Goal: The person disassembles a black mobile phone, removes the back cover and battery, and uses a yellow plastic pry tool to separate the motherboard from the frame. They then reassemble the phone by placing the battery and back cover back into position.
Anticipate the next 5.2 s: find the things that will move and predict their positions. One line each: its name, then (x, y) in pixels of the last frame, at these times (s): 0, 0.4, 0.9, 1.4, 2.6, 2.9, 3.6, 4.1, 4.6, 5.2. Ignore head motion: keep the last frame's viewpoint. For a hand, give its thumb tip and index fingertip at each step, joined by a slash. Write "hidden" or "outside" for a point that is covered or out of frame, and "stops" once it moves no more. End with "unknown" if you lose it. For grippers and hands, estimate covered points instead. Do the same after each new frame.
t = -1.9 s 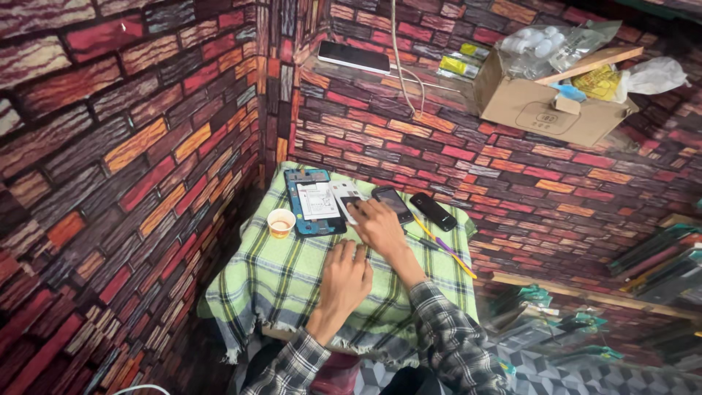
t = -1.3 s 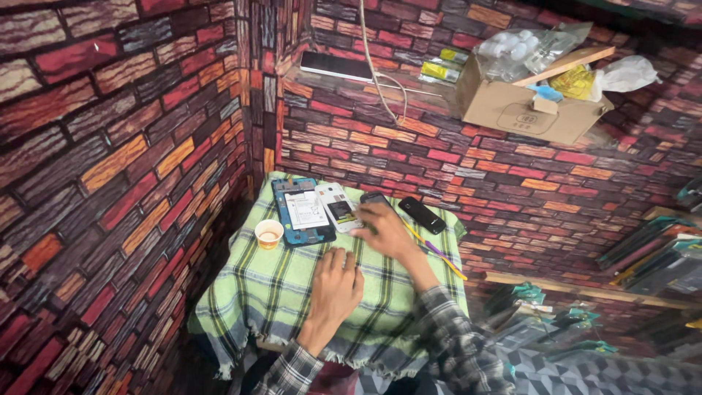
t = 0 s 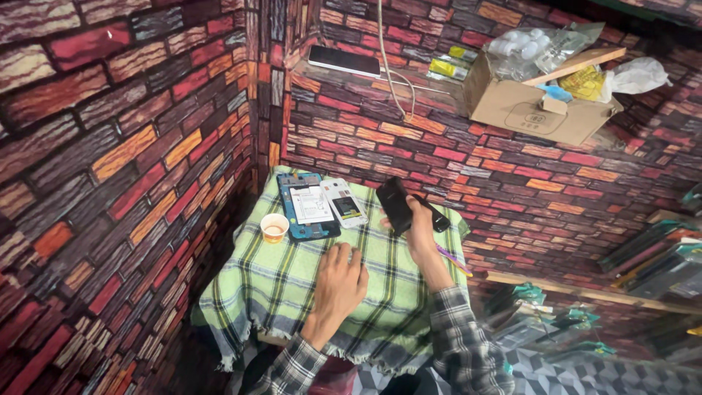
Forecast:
black phone body with blue motherboard: (396, 205) (386, 258) (379, 270) (377, 268) (378, 271) (377, 271) (377, 273) (378, 278) (383, 271) (397, 252)
black phone back cover: hidden (385, 258) (376, 270) (375, 268) (376, 272) (375, 272) (375, 272) (375, 277) (380, 269) (395, 250)
left hand: (365, 268)/(356, 255) (372, 281)/(366, 239) (370, 289)/(366, 250) (366, 288)/(366, 255) (366, 291)/(365, 254) (364, 289)/(367, 255) (361, 291)/(360, 250) (371, 295)/(369, 260) (384, 291)/(380, 253) (396, 269)/(382, 236)
right hand: (404, 201)/(391, 201) (386, 255)/(387, 253) (373, 284)/(370, 260) (377, 285)/(370, 263) (375, 292)/(371, 260) (375, 291)/(367, 266) (400, 292)/(396, 265) (391, 295)/(387, 264) (382, 286)/(389, 239) (415, 236)/(392, 228)

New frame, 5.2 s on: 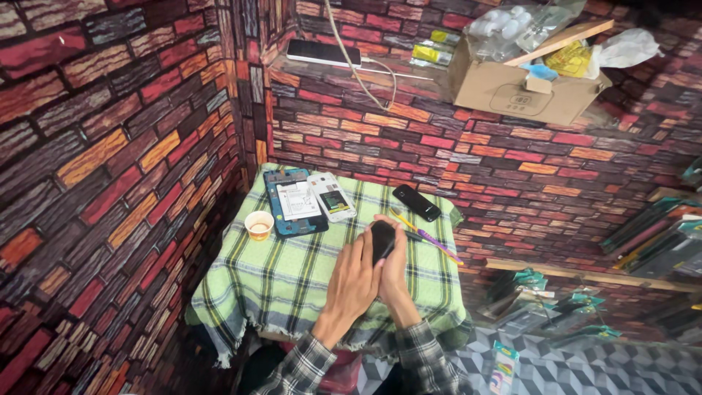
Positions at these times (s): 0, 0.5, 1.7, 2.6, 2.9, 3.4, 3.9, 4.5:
black phone body with blue motherboard: (380, 245) (383, 251) (381, 249) (367, 257) (370, 261) (370, 265) stops
black phone back cover: (380, 242) (382, 249) (381, 247) (337, 247) (332, 256) (328, 245) (321, 244) (321, 244)
left hand: (381, 262)/(365, 229) (383, 275)/(368, 243) (384, 268)/(373, 234) (336, 257)/(337, 233) (335, 266)/(340, 245) (337, 254)/(334, 238) (352, 286)/(346, 249) (352, 285)/(350, 251)
right hand: (401, 227)/(377, 220) (409, 225)/(383, 232) (408, 226)/(383, 230) (369, 236)/(372, 231) (378, 247)/(386, 239) (381, 251)/(388, 247) (427, 247)/(430, 242) (442, 248)/(436, 242)

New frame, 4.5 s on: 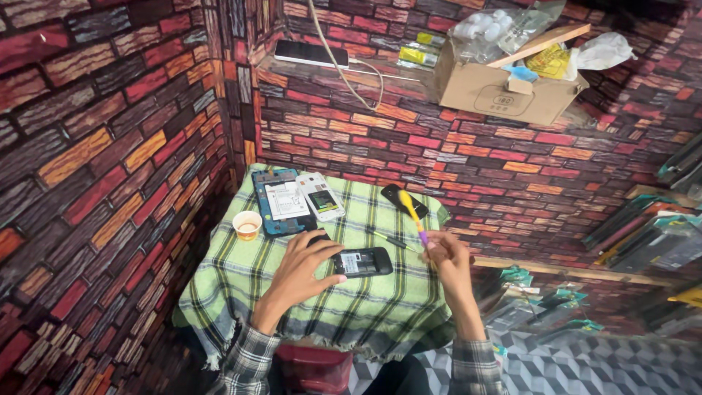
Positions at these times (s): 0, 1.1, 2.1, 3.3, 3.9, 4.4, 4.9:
yellow pry tool with purple band: (423, 236) (384, 226) stops
black and green screwdriver: (397, 241) (381, 239) (423, 242) (419, 247) stops
left hand: (343, 282)/(340, 248) (347, 280)/(339, 249) (371, 275)/(361, 244) stops
right hand: (431, 245)/(425, 238) (385, 239)/(389, 235) (411, 249)/(420, 253) (407, 255)/(404, 257) (406, 253)/(404, 257) stops

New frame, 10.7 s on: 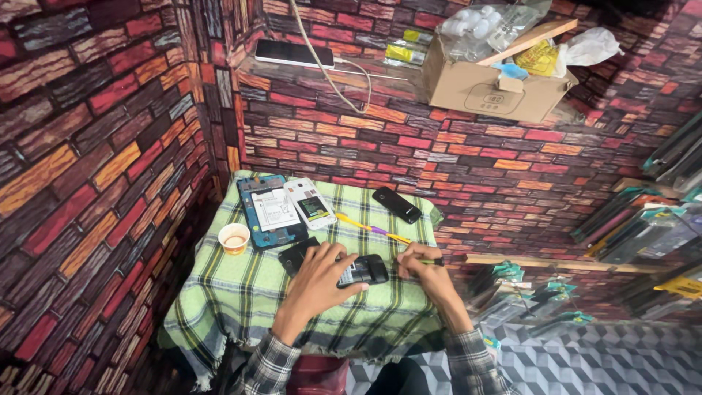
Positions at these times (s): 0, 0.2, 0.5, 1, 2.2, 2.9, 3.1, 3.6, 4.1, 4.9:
black and green screwdriver: (421, 261) (422, 263) (422, 262) (420, 263) (384, 310) (393, 307) (393, 305) (426, 299) (413, 305) (406, 291)
right hand: (403, 261)/(403, 265) (401, 262)/(402, 268) (402, 262)/(403, 268) (405, 262)/(405, 268) (377, 296)/(379, 290) (381, 295)/(382, 288) (383, 288)/(386, 285) (404, 283)/(402, 290) (397, 293)/(394, 295) (387, 285)/(389, 287)

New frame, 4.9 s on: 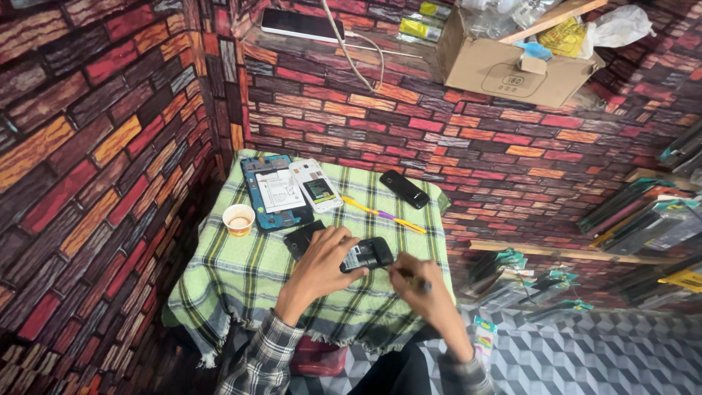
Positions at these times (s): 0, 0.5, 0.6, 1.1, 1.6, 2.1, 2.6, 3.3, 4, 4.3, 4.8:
black phone inner frame with white label: (365, 256) (365, 254) (366, 253) (365, 256) (367, 257) (365, 256) (365, 253) (364, 255) (368, 229) (360, 205) (365, 198)
black and green screwdriver: (412, 279) (386, 309) (386, 309) (411, 305) (406, 299) (396, 278) (374, 310) (442, 264) (447, 254) stops
left hand: (366, 275)/(355, 241) (364, 274)/(355, 243) (365, 275)/(356, 243) (360, 278)/(355, 229) (357, 288)/(345, 243) (354, 281)/(343, 246) (352, 279)/(342, 244) (354, 276)/(342, 246) (353, 223)/(346, 225) (341, 196)/(342, 194) (349, 193)/(346, 189)
right hand: (393, 272)/(396, 274) (379, 290)/(383, 285) (379, 288)/(384, 287) (393, 289)/(397, 284) (386, 292)/(381, 280) (380, 278)/(378, 276) (366, 298)/(365, 281) (423, 261)/(423, 251) (427, 250)/(426, 242) stops

